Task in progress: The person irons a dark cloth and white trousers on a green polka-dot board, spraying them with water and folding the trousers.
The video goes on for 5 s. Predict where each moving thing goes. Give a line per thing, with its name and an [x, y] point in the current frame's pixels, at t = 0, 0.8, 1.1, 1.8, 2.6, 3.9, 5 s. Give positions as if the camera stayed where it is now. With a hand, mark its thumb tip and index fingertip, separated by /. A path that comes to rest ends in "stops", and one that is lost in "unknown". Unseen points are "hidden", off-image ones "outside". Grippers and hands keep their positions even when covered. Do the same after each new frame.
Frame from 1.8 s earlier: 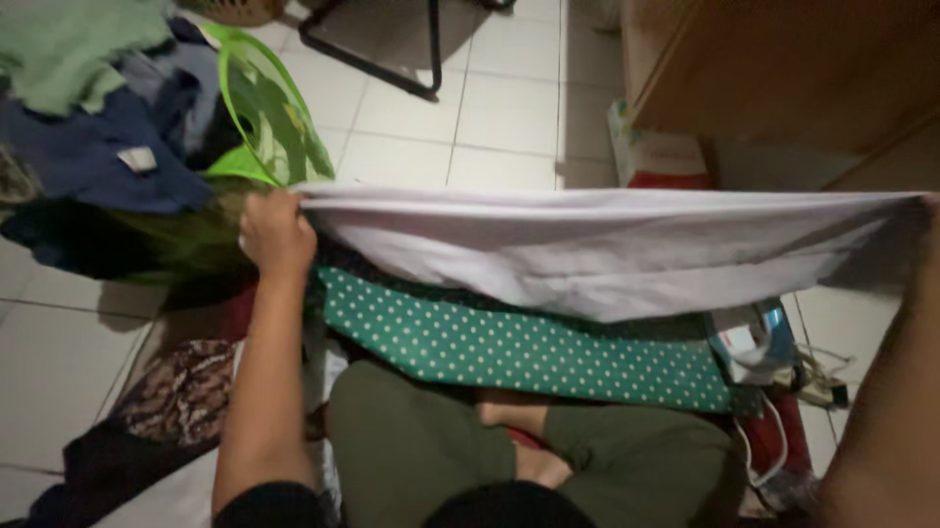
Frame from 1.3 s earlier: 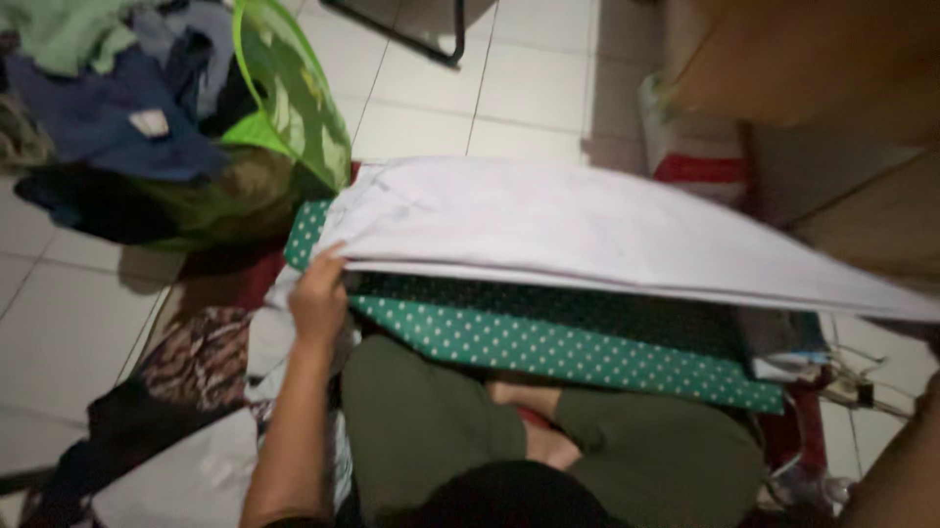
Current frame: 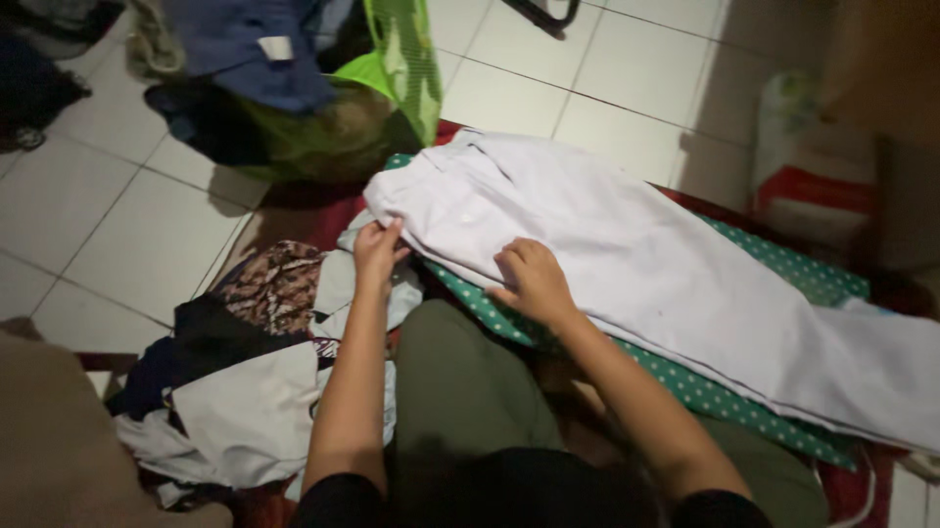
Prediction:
white trousers: [617, 264] [574, 248] [595, 256] [606, 269] [607, 272] [607, 271] [613, 278]
left hand: [396, 222]/[396, 223] [346, 229]/[320, 227] [440, 245]/[406, 208] [544, 314]/[549, 307] [541, 309]/[543, 303] [550, 326]/[550, 317] [527, 333]/[553, 315]
right hand: [494, 290]/[502, 263] [505, 307]/[504, 285] [631, 346]/[644, 312] [702, 377]/[708, 368] [728, 388]/[719, 376] [719, 370]/[715, 363] [764, 413]/[765, 406]

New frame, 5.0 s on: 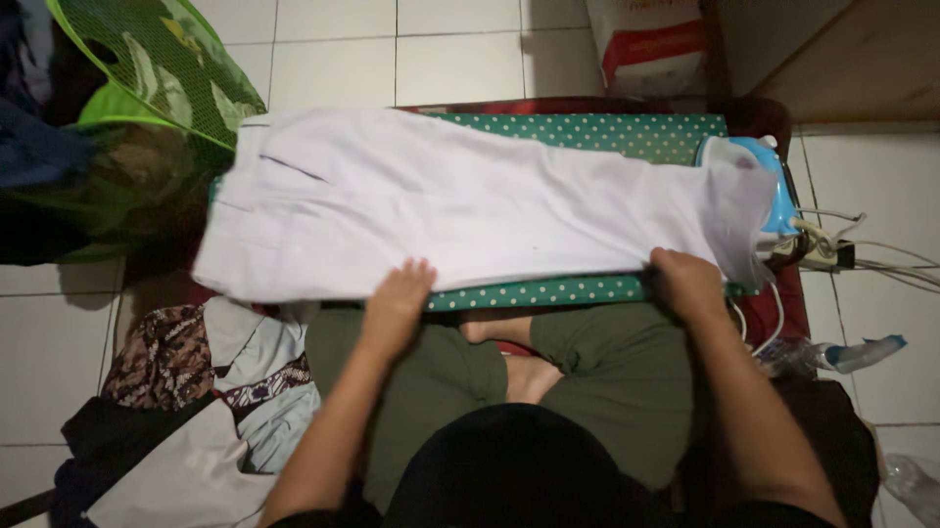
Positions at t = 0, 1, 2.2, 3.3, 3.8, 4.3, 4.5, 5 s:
white trousers: [477, 208] [487, 220] [494, 197] [480, 195] [487, 189] [489, 186] [488, 191] [516, 188]
blue and white iron: [764, 185] [764, 185] [764, 185] [764, 185] [764, 185] [753, 179] [858, 158] outside
left hand: [417, 296]/[431, 269] [356, 117]/[346, 120] [324, 207]/[300, 210] [667, 241]/[674, 207] [752, 246]/[727, 239] [683, 150]/[686, 153] [758, 121]/[747, 127] [729, 230]/[728, 215]
right hand: [659, 270]/[657, 264] [571, 153]/[583, 157] [485, 210]/[498, 165] [783, 334]/[882, 365] [844, 299]/[900, 300] [774, 173]/[795, 166] [872, 178]/[908, 167] outside

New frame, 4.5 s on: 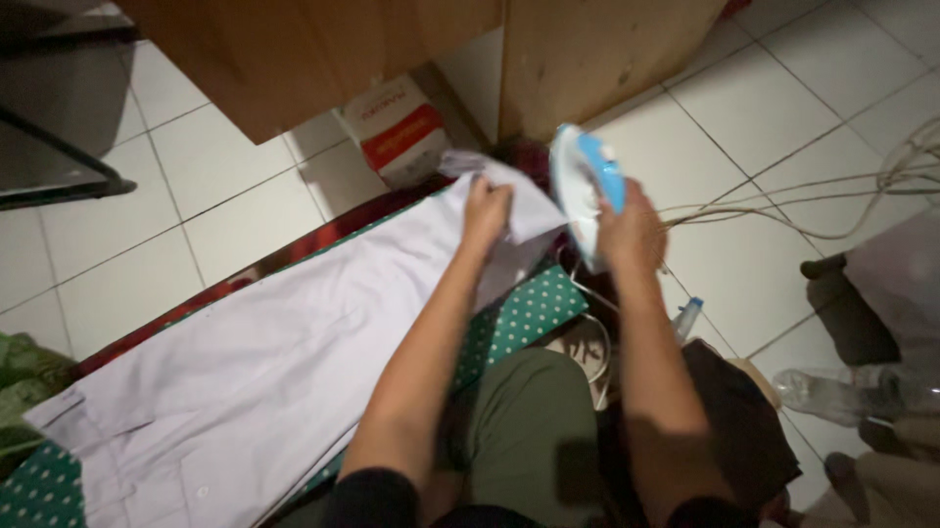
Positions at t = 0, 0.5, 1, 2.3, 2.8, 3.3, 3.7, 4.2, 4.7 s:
white trousers: [301, 359] [329, 341] [346, 346] [339, 348] [325, 368] [316, 369] [315, 364] [328, 360] [318, 369]
blue and white iron: [587, 191] [668, 203] [628, 214] [418, 268] [495, 270] [475, 286] [483, 276] stops
clear spray bottle with blue nozzle: [683, 323] [683, 323] [683, 323] [683, 323] [683, 323] [683, 323] [683, 323] [683, 323] [640, 326]
left hand: [507, 188]/[504, 194] [538, 281]/[532, 268] [534, 306]/[531, 304] [114, 457]/[99, 452] [99, 478]/[57, 471] [369, 424]/[358, 387] [411, 408]/[414, 376] [465, 380]/[455, 337] [467, 389]/[454, 348]
right hand: [602, 206]/[622, 186] [684, 219]/[713, 201] [641, 227]/[667, 206] [415, 275]/[430, 250] [488, 270]/[503, 249] [470, 286]/[480, 261] [576, 260]/[593, 236] [651, 318]/[727, 318] [634, 292]/[657, 281]

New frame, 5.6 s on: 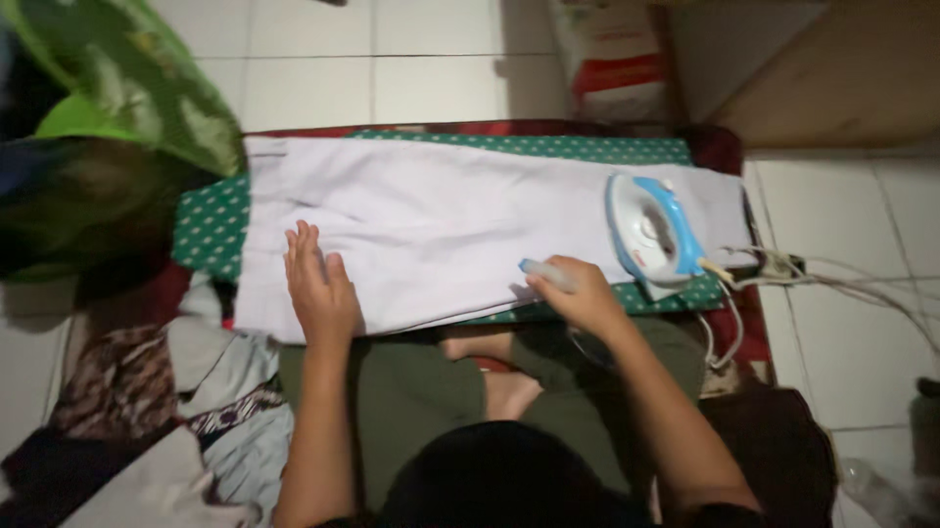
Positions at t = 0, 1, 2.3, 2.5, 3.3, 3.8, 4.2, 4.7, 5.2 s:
white trousers: [463, 227] [490, 232] [490, 232] [490, 232] [490, 232] [490, 232] [508, 228] [501, 211] [482, 208]
blue and white iron: [654, 232] [657, 241] [670, 249] [671, 245] [640, 230] [556, 203] [473, 240] [467, 226] [423, 245]
clear spray bottle with blue nozzle: [576, 311] [794, 349] [796, 373] [801, 373] [815, 377] [815, 377] [815, 377] [815, 377] hidden
left hand: [334, 257]/[313, 228] [671, 243]/[680, 233] [708, 232]/[718, 235] [710, 232]/[720, 234] [666, 210]/[673, 208] [577, 199]/[587, 199] [322, 217]/[292, 203] [301, 199]/[284, 191] [280, 233]/[268, 220]
right hand: [532, 281]/[539, 277] [814, 287]/[808, 285] [771, 347]/[853, 377] [775, 349]/[850, 377] [714, 253]/[749, 219] [572, 224]/[593, 195] [483, 243]/[491, 217] [466, 228]/[491, 212] [410, 242]/[438, 222]

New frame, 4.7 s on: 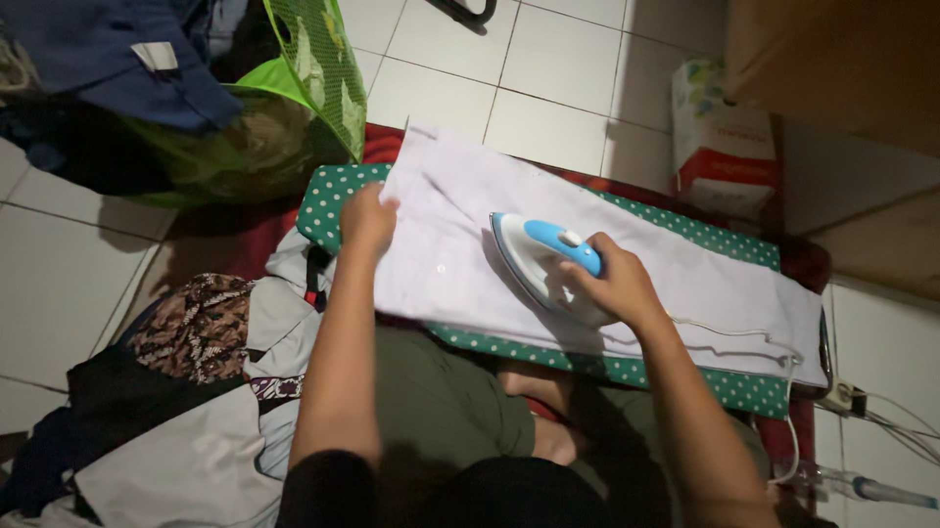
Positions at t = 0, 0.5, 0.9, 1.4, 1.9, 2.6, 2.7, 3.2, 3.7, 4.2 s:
white trousers: [580, 257] [572, 251] [549, 248] [553, 254] [557, 253] [564, 257] [565, 256] [572, 259] [562, 256] [564, 257]
blue and white iron: [549, 264] [502, 271] [486, 274] [464, 279] [449, 268] [479, 249] [484, 244] [487, 246] [444, 288] [457, 291]
left hand: [397, 200]/[381, 188] [378, 228]/[365, 212] [355, 255]/[336, 235] [355, 266]/[332, 236] [347, 267]/[322, 234] [404, 270]/[403, 260] [405, 260]/[403, 245] [384, 269]/[382, 260] [356, 272]/[355, 258] [357, 272]/[356, 256]
right hand: [563, 268]/[585, 258] [509, 269]/[534, 255] [486, 271]/[513, 257] [459, 276]/[488, 265] [441, 264]/[472, 246] [480, 235]/[504, 233] [486, 223]/[506, 220] [494, 230]/[507, 225] [434, 290]/[464, 268] [449, 296]/[478, 271]

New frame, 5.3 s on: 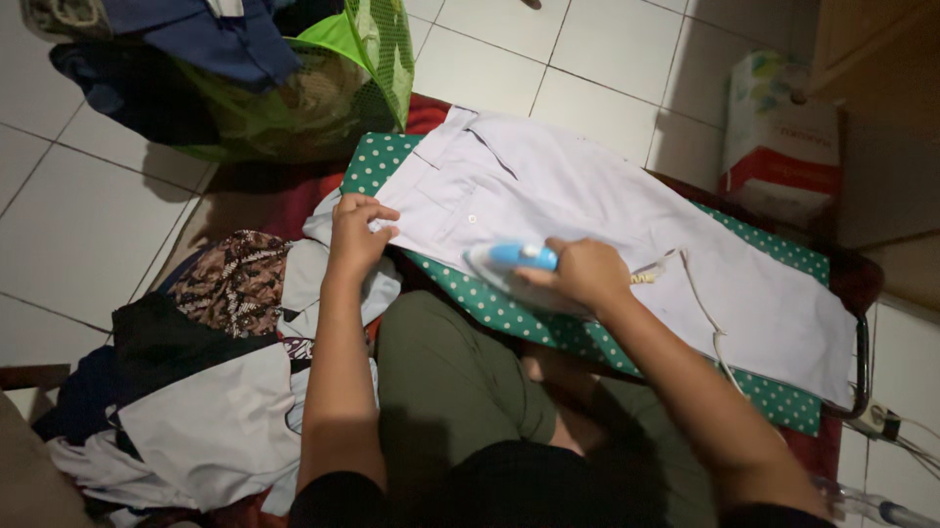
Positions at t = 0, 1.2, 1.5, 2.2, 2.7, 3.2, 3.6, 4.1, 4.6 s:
white trousers: [609, 242] [596, 251] [590, 257] [603, 240] [597, 223] [583, 226] [570, 252] [604, 277] [628, 291]
blue and white iron: [526, 271] [629, 258] [610, 257] [488, 223] [517, 220] [608, 210] [826, 320] [855, 343] [627, 229]
left hand: [396, 232]/[395, 217] [468, 317]/[473, 305] [452, 262]/[447, 249] [403, 170]/[391, 167] [398, 161]/[387, 157] [471, 192]/[470, 176] [651, 343]/[655, 334] [706, 366]/[700, 356] [493, 171]/[497, 155]
right hand: [519, 277]/[548, 258] [634, 249]/[660, 253] [608, 250]/[641, 246] [478, 219]/[514, 213] [510, 214]/[543, 206] [611, 195]/[644, 193] [843, 310]/[867, 335] [869, 338]/[891, 358] [628, 231]/[655, 223]

